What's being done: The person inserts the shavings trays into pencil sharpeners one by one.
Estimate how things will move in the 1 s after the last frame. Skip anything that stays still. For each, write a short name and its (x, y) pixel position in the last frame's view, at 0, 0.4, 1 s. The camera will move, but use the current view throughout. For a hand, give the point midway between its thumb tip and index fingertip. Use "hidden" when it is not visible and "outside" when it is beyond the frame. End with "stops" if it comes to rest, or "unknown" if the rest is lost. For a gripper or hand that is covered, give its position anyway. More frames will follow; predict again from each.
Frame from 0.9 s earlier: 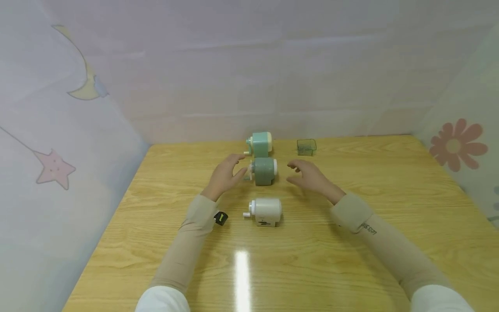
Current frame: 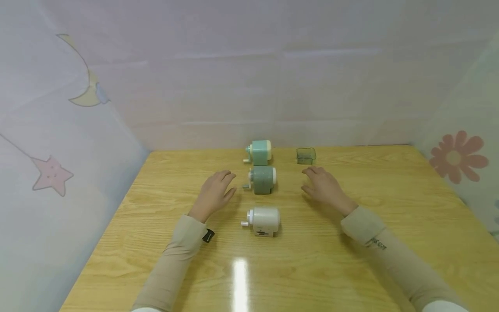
right hand: (308, 180) (314, 165) (317, 155)

